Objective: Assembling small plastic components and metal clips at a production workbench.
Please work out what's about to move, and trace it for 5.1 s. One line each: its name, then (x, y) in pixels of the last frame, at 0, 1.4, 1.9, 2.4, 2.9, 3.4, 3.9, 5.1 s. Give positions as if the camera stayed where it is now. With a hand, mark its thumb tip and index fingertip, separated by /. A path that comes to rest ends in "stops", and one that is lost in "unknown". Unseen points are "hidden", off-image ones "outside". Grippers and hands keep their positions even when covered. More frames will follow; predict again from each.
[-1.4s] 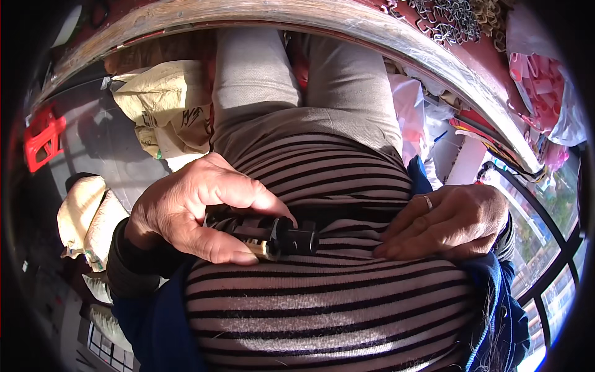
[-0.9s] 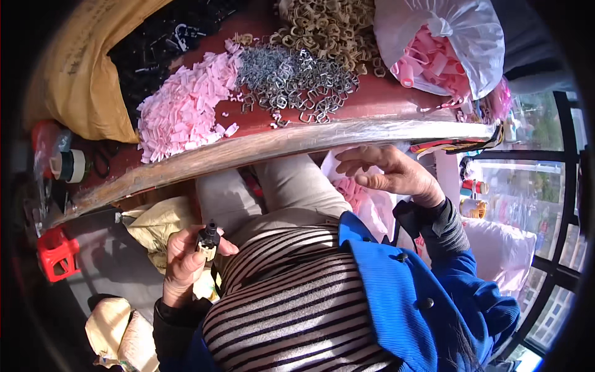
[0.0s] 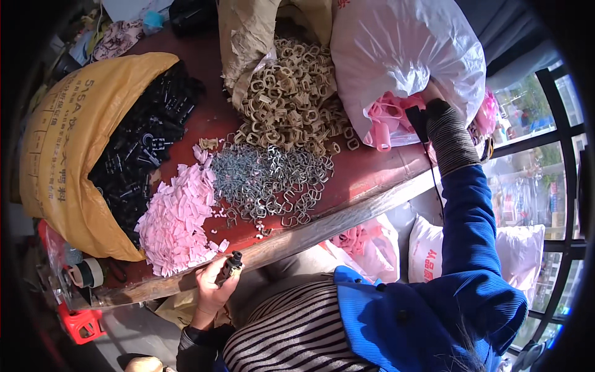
black plastic mechanism with tan ring: (230, 266) (224, 257) (221, 256) (213, 253) (246, 266) (192, 269) (188, 267) (209, 256)
pink plastic sleeve with strap: hidden (410, 138) (415, 164) (438, 168) (288, 282) (219, 298) (214, 299) (233, 294)
bunch of pink plastic sleeves: (394, 113) (361, 167) stops
left hand: (235, 272)/(234, 258) (230, 267)/(228, 253) (226, 266)/(220, 248) (214, 261)/(212, 247) (243, 277)/(248, 260) (190, 275)/(195, 265) (186, 275)/(189, 263) (212, 267)/(209, 253)
right hand: (389, 80)/(387, 65) (378, 167)/(398, 150) (406, 166)/(420, 156) (428, 168)/(436, 163) (286, 291)/(281, 266) (224, 284)/(215, 267) (205, 203)/(202, 194) (226, 265)/(219, 252)

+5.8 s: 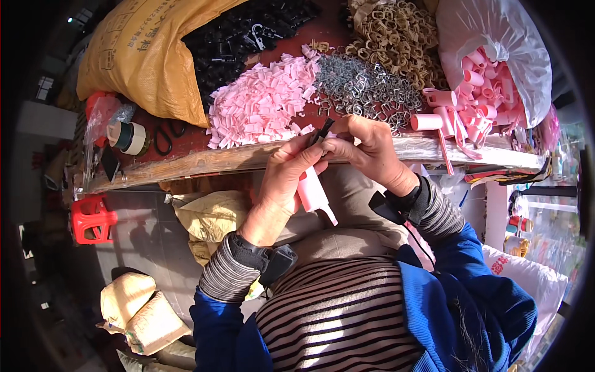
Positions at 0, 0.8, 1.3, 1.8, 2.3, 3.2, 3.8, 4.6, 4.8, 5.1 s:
black plastic mechanism with tan ring: (322, 133) (327, 141) (334, 142) (337, 152) (337, 164) (316, 167) (308, 180) hidden hidden hidden
pink plastic sleeve with strap: (311, 190) (313, 196) (321, 196) (319, 204) (318, 205) (347, 161) (334, 178) (335, 202) (344, 191) (340, 184)
small pink plastic tab: (330, 136) (332, 148) (335, 148) (334, 159) (327, 165) (314, 176) hidden hidden hidden hidden
left hand: (316, 144)/(319, 132) (319, 152)/(324, 140) (326, 154)/(329, 142) (324, 160)/(330, 155) (325, 163)/(334, 162) (302, 168)/(311, 160) (305, 175)/(313, 174) (320, 189)/(321, 173) (331, 191)/(332, 173) (328, 182)/(332, 166)
right hand: (326, 152)/(330, 135) (332, 158)/(333, 136) (338, 143)/(345, 144) (331, 171)/(338, 153) (330, 185)/(341, 163) (363, 169)/(354, 148) (351, 192)/(338, 167) (339, 242)/(305, 184) (341, 238)/(323, 172) (337, 234)/(327, 160)

